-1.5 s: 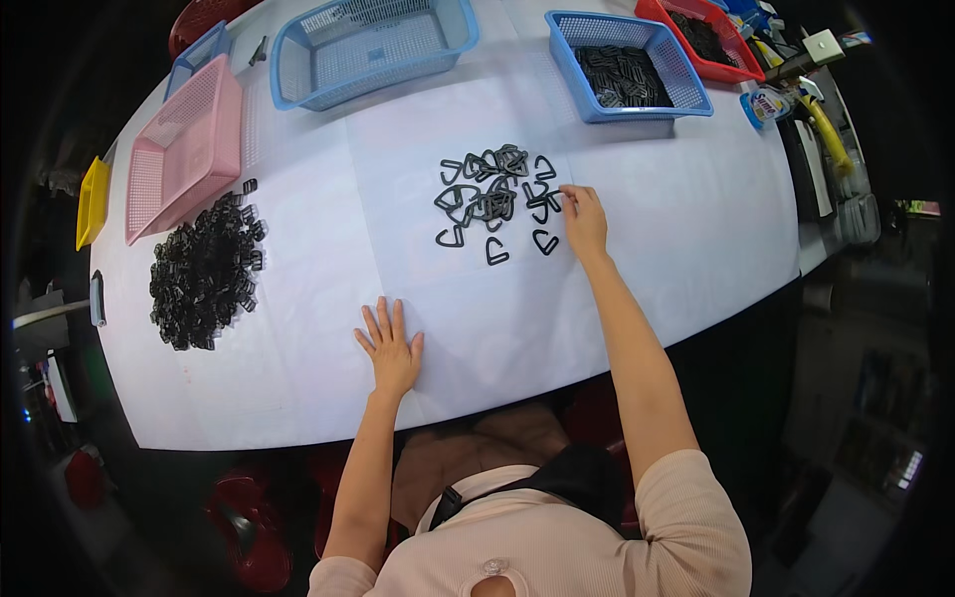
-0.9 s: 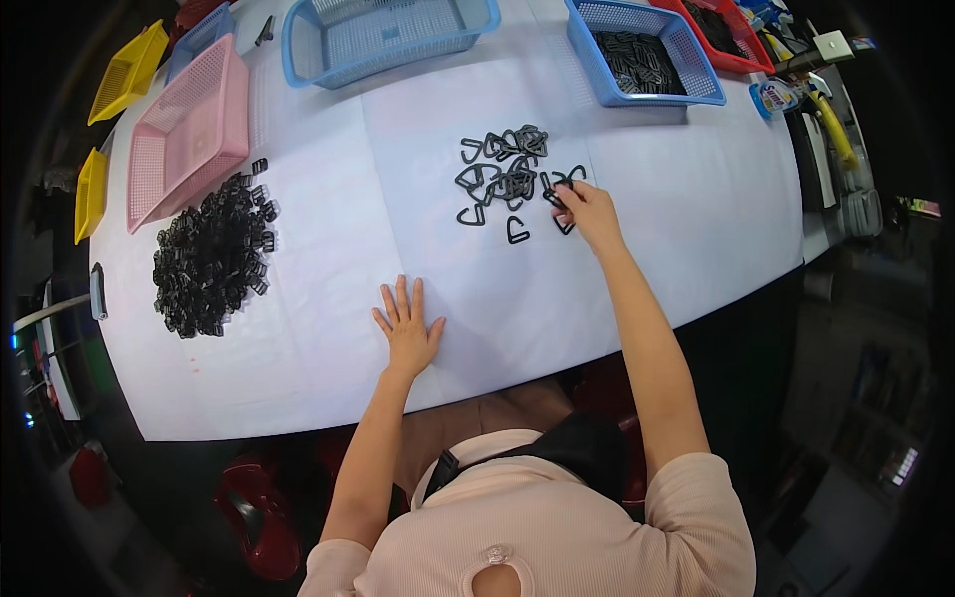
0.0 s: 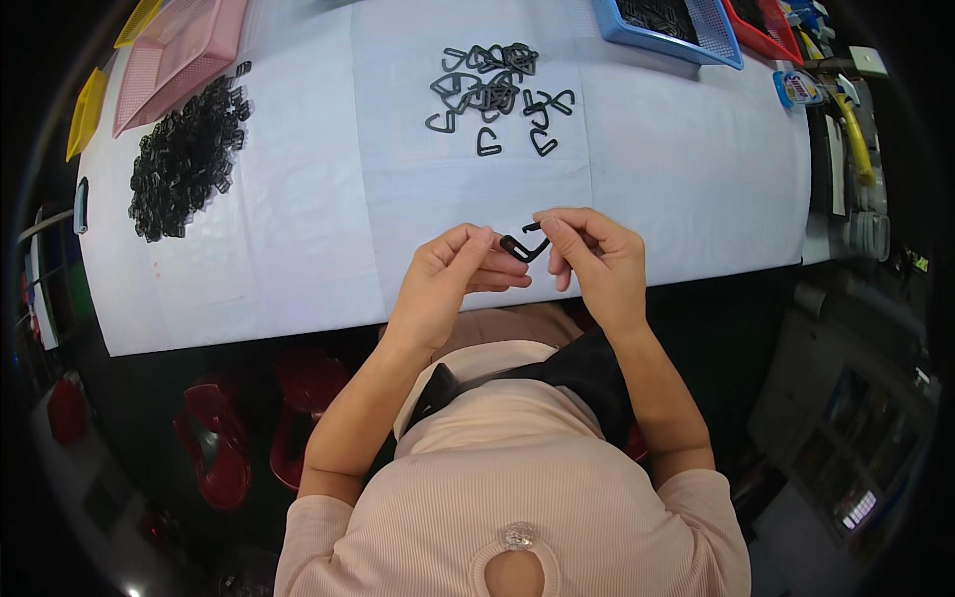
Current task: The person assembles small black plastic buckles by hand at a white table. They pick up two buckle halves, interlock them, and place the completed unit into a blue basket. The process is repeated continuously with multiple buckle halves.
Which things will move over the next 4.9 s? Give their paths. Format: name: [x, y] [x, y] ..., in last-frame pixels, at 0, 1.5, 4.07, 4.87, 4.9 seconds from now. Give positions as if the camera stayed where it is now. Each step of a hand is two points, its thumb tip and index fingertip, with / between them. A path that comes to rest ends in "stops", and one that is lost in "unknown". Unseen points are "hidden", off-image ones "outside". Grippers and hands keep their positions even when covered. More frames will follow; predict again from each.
black plastic hook buckle: [524, 245] [526, 244] [517, 253] [532, 227] [532, 225]
left hand: [496, 235]/[504, 246] [526, 251]/[527, 230] [509, 235]/[512, 235] [513, 198]/[524, 211] [513, 197]/[524, 211]
right hand: [548, 227]/[540, 232] [554, 234]/[541, 221] [529, 235]/[530, 265] [571, 197]/[558, 195] [573, 200]/[561, 187]

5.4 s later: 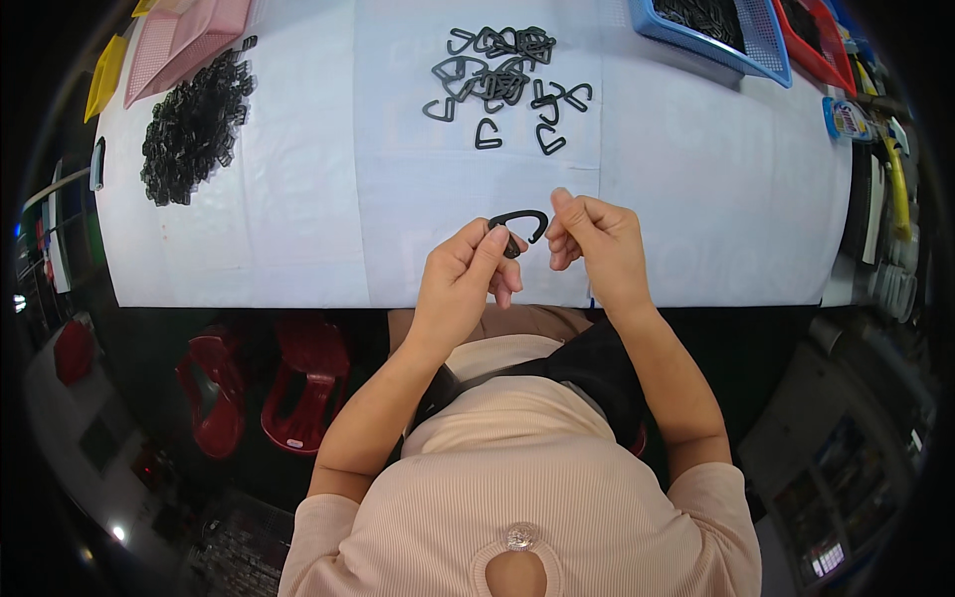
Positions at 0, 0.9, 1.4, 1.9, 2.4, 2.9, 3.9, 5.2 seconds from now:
black plastic hook buckle: [518, 228] [443, 106] [500, 87] hidden hidden hidden hidden hidden
black plastic hook buckle: [576, 97] [576, 97] [579, 95] [558, 126] [511, 219] [495, 225] [492, 247] [456, 266]
left hand: [499, 227]/[519, 250] [436, 102]/[451, 124] [470, 81]/[481, 90] [496, 183]/[503, 168] [487, 227]/[499, 209] [472, 238]/[481, 211] [467, 238]/[491, 243] [456, 215]/[478, 219]
right hand: [553, 210]/[543, 227] [537, 211]/[531, 190] [586, 113]/[592, 87] [571, 129]/[563, 152] [543, 210]/[524, 242] [555, 215]/[545, 192] [536, 235]/[528, 259] [541, 162]/[553, 154]

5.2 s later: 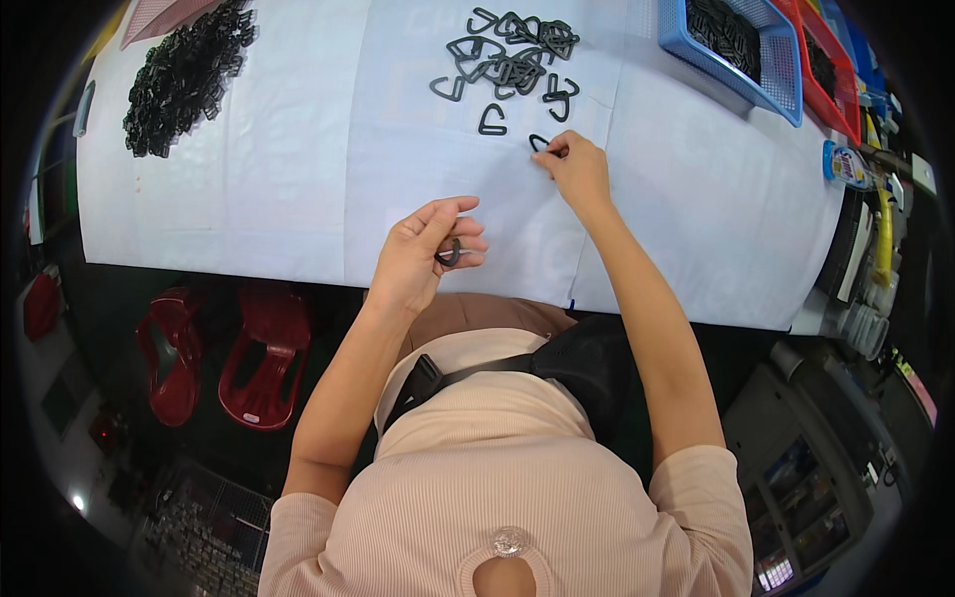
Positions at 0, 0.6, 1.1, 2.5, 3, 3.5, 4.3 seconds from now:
black plastic hook buckle: [449, 254] hidden hidden hidden [485, 236] [449, 231] [472, 265]
black plastic hook buckle: [545, 146] [520, 239] [514, 259] [509, 244] [506, 211] [462, 217] hidden
black plastic hook buckle: [557, 106] [557, 106] [557, 106] [557, 106] [557, 106] [555, 102] [515, 215]
left hand: [453, 200]/[473, 206] [502, 241]/[506, 264] [496, 242]/[503, 274] [491, 228]/[493, 261] [482, 184]/[506, 206] [458, 183]/[476, 170] [482, 194]/[506, 228]
right hand: [540, 156]/[553, 150] [549, 228]/[528, 206] [518, 232]/[510, 232] [515, 211]/[510, 233] [514, 184]/[503, 198] [556, 107]/[560, 91] [527, 236]/[522, 195]

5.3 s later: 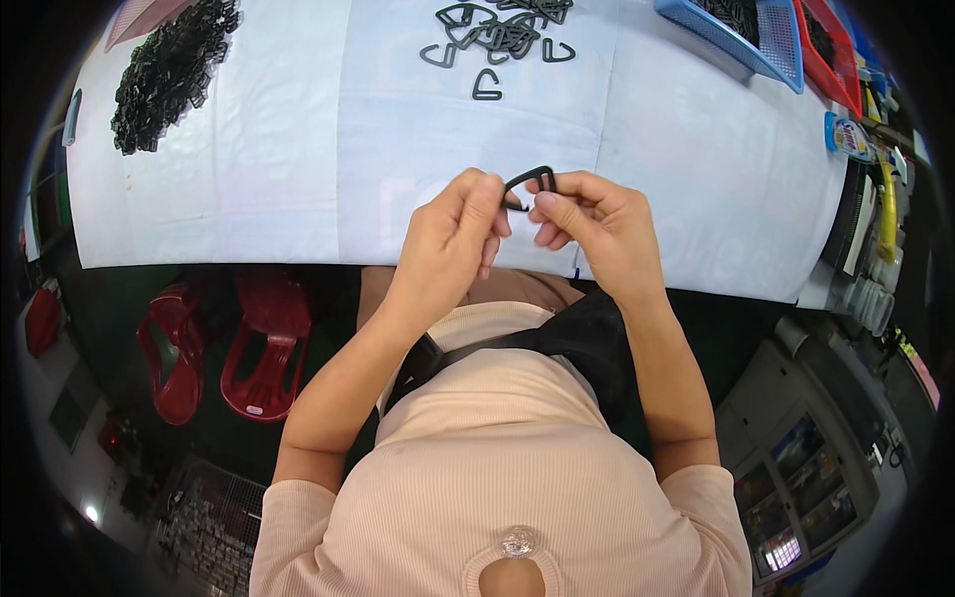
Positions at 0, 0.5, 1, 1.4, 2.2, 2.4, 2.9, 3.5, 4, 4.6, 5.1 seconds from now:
black plastic hook buckle: hidden hidden hidden hidden [471, 248] [471, 232] [462, 228] hidden hidden hidden hidden
black plastic hook buckle: [530, 187] [524, 204] [526, 207] [528, 220] [521, 202] [489, 200] hidden hidden hidden hidden hidden
black plastic hook buckle: [557, 52] [557, 52] [557, 52] [557, 52] [557, 52] [557, 52] [565, 98] [528, 198] [525, 236] [537, 214] [517, 220]
left hand: [496, 177]/[510, 214] [498, 197]/[510, 240] [510, 210]/[500, 244] [505, 222]/[495, 254] [458, 146]/[525, 197] [476, 156]/[515, 179] [494, 168]/[508, 187] [507, 201]/[520, 227] [512, 238]/[507, 254] [508, 227]/[513, 232] [487, 220]/[507, 234]
right hand: [544, 206]/[532, 176] [555, 222]/[549, 200] [547, 224]/[538, 161] [542, 230]/[518, 202] [542, 170]/[521, 177] [565, 105]/[560, 98] [556, 97]/[571, 84] [576, 178]/[547, 174] [523, 202]/[528, 219] [514, 215]/[525, 195] [550, 199]/[526, 190]

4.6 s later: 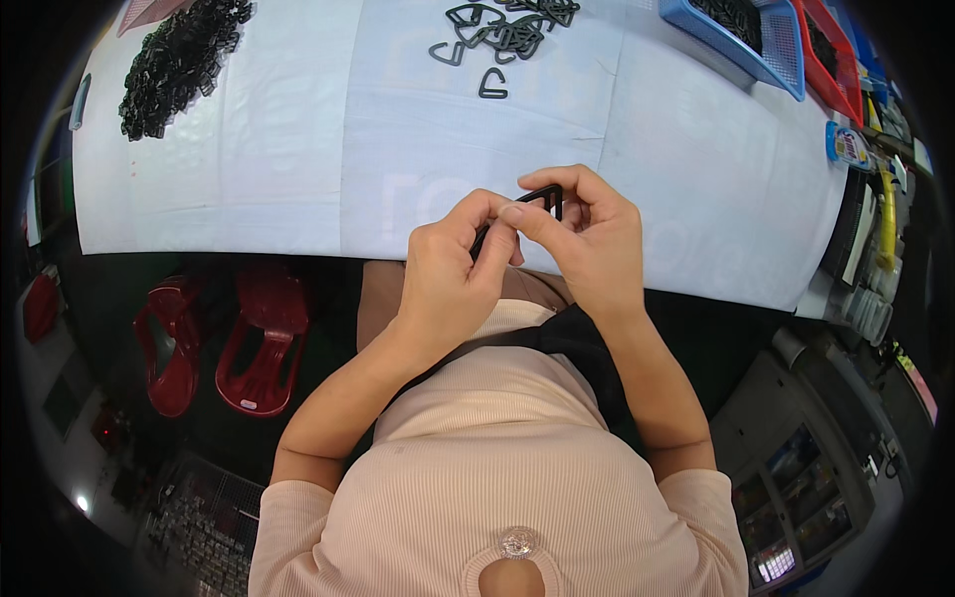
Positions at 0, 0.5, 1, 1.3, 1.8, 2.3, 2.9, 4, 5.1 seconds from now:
black plastic hook buckle: hidden hidden hidden hidden hidden [473, 191] outside hidden hidden
black plastic hook buckle: hidden hidden hidden hidden hidden [471, 181] outside hidden hidden
black plastic hook buckle: hidden hidden hidden hidden hidden [467, 173] outside hidden hidden
black plastic hook buckle: [540, 204] [519, 210] [517, 206] [513, 203] [512, 185] [461, 150] outside hidden hidden
black plastic hook buckle: hidden hidden hidden hidden hidden hidden [554, 14] [516, 143] [522, 202]
left hand: [510, 219]/[515, 225] [490, 211]/[509, 227] [495, 196]/[504, 236] [494, 200]/[501, 241] [490, 183]/[498, 220] [433, 121]/[490, 122] unknown
right hand: [517, 206]/[528, 188] [552, 192]/[529, 183] [536, 206]/[522, 208] [530, 207]/[519, 182] [522, 186]/[515, 179] [471, 124]/[475, 118] [560, 29]/[558, 17] [555, 141]/[528, 154] [522, 173]/[523, 206]

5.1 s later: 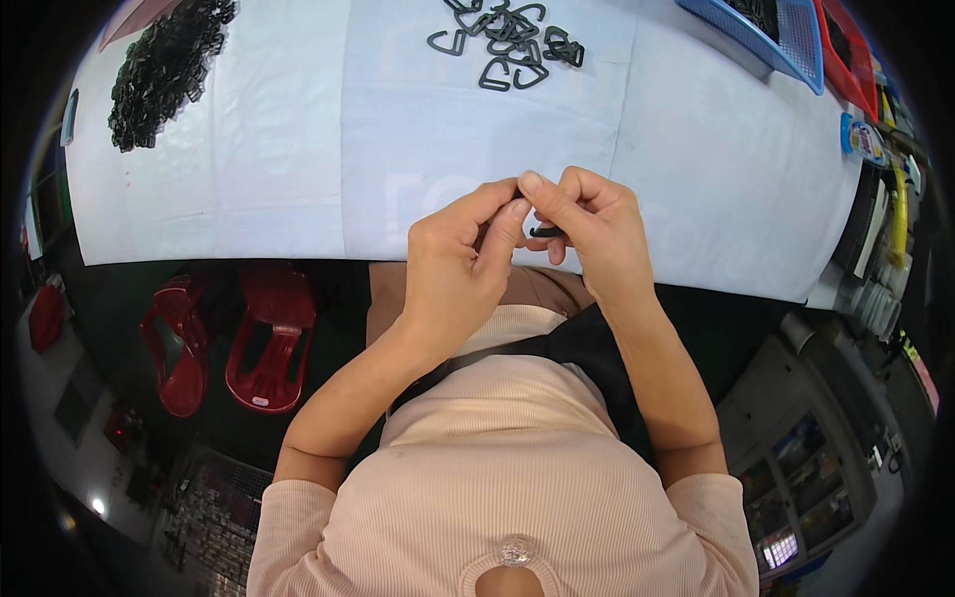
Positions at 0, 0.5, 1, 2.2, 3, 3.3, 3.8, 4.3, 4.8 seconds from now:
black plastic hook buckle: [534, 213] [537, 220] [531, 208] [528, 220] [525, 236] [522, 234] [506, 191] [527, 240] [515, 214]
left hand: [522, 207]/[531, 192] [517, 207]/[528, 191] [506, 212]/[507, 183] [500, 201]/[518, 214] [510, 209]/[518, 227] [507, 201]/[521, 218] [497, 193]/[521, 200] [518, 238]/[526, 236] [503, 218]/[523, 226]
right hand: [534, 183]/[535, 216] [577, 227]/[575, 195] [576, 227]/[582, 190] [541, 226]/[538, 185] [547, 218]/[543, 225] [537, 214]/[539, 221] [555, 204]/[546, 203] [517, 206]/[531, 216] [544, 226]/[529, 209]

